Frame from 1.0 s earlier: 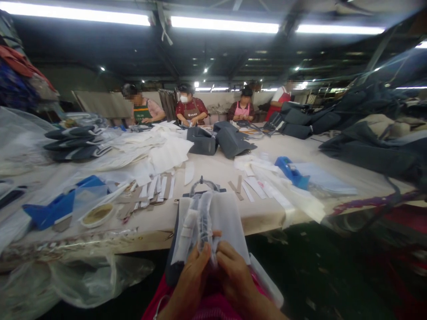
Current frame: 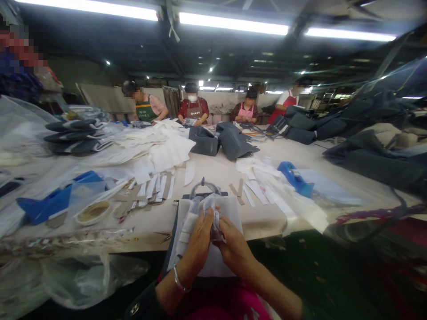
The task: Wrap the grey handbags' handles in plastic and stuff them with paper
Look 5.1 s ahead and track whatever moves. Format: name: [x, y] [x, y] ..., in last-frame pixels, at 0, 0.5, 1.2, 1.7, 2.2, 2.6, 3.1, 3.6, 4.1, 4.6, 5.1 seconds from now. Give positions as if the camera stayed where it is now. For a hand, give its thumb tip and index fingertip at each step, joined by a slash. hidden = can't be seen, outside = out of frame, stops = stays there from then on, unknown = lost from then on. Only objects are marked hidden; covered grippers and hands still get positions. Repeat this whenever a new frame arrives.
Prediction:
grey handbag with wrapped handle and straps: [206, 236] [206, 232] [205, 238] [206, 237] [205, 236] [203, 240] [197, 237] [190, 240] [188, 243] [190, 242] [186, 240]
left hand: [211, 212]/[217, 206] [211, 201]/[216, 205] [213, 216]/[211, 211] [222, 224]/[222, 224] [224, 224]/[222, 223] [225, 224]/[222, 221] [222, 222]/[223, 221] [223, 244]/[225, 234] [221, 232]/[224, 230] [219, 233]/[223, 236] [216, 234]/[222, 241]
right hand: [216, 239]/[210, 234] [212, 233]/[209, 234] [220, 224]/[216, 231] [255, 244]/[238, 233] [249, 276]/[235, 274] [236, 284]/[224, 284] [230, 245]/[226, 246] [219, 239]/[224, 235] [222, 243]/[226, 238] [245, 218]/[244, 223] [239, 199]/[238, 194]

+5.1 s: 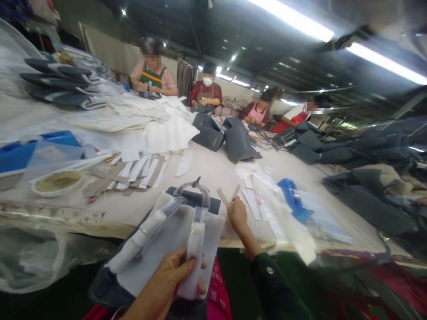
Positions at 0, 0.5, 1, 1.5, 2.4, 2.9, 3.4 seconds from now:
grey handbag with wrapped handle and straps: [163, 253] [166, 257] [166, 255] [165, 256] [157, 262] stops
narrow brown paper strip: [224, 199] [220, 199] [227, 242] [208, 253] [189, 254] [183, 256] [185, 253]
left hand: [202, 255]/[206, 263] [201, 255]/[204, 264] [199, 257]/[196, 256] [196, 258]/[196, 256] [197, 260]/[199, 265] [197, 265]/[199, 267] [192, 255]/[197, 263]
right hand: [232, 207]/[232, 201] [231, 206]/[229, 205] [237, 246]/[241, 250] [210, 247]/[216, 252] [201, 248]/[199, 260] [196, 252]/[192, 254] [195, 248]/[185, 255]

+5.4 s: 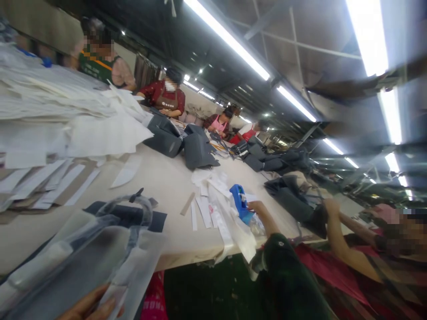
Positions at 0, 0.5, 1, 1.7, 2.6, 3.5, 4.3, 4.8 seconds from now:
grey handbag with wrapped handle and straps: hidden hidden hidden outside outside [27, 319] [53, 305] [73, 274]
narrow brown paper strip: hidden hidden hidden [123, 296] [129, 289] [125, 290] [128, 290] hidden
piece of clear tape: [249, 208] [253, 218] [240, 225] [96, 303] [122, 292] [113, 295] hidden hidden
right hand: [246, 199]/[247, 199] [254, 214]/[254, 217] [241, 225]/[243, 233] [107, 298]/[103, 316] [140, 298]/[138, 284] [113, 300]/[131, 264] [164, 271]/[171, 261] [137, 203]/[140, 201]

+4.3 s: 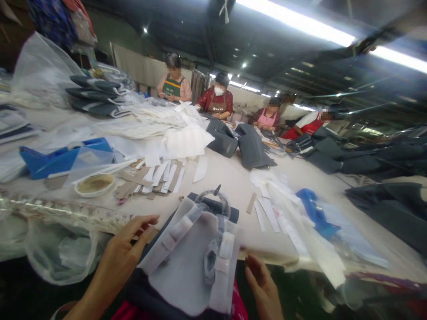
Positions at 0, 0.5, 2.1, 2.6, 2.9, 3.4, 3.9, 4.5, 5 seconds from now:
grey handbag with wrapped handle and straps: [192, 258] [196, 241] [200, 224] stops
brown hang tag with string: hidden hidden [124, 152] [139, 141] [180, 157] [205, 189] [217, 189] [214, 194] [206, 198]
left hand: [157, 226]/[160, 219] [216, 192]/[221, 194] [124, 133]/[124, 135] [136, 126]/[135, 129] [178, 143]/[175, 142] [215, 168]/[210, 170] [218, 178]/[210, 181] [213, 172]/[205, 181] [210, 165]/[200, 177]
right hand: [251, 262]/[251, 253] [221, 197]/[221, 195] [243, 193]/[239, 199] unknown

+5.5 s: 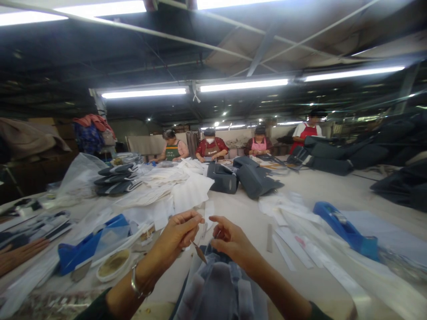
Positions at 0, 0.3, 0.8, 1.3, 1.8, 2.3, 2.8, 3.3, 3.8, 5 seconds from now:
grey handbag with wrapped handle and straps: [218, 291] [218, 291] [218, 291] [218, 291] [218, 291] [223, 315] [225, 315] [226, 314] [233, 319] outside
brown hang tag with string: [200, 253] [198, 261] [198, 268] [226, 288] [266, 263] [263, 260] [260, 257] [259, 256] [238, 247] hidden
left hand: [202, 215]/[203, 224] [202, 217]/[205, 225] [209, 223]/[214, 226] [208, 229]/[210, 221] [216, 220]/[213, 218] [230, 258]/[236, 254] [230, 255]/[234, 250] [233, 259]/[237, 260] [232, 259]/[226, 246] [229, 259]/[247, 247]
right hand: [211, 241]/[208, 221] [211, 237]/[213, 238] [212, 265]/[202, 228] [217, 263]/[204, 245] [242, 232]/[244, 242] [246, 235]/[244, 239] [239, 245]/[237, 248] [239, 229]/[243, 248] [242, 246]/[246, 247] [249, 258]/[243, 258]

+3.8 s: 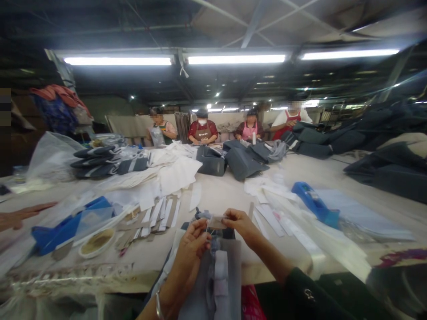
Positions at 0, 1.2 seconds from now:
left hand: [210, 233]/[206, 222] [209, 233]/[226, 223]
right hand: [222, 222]/[226, 223] [227, 232]/[221, 231]

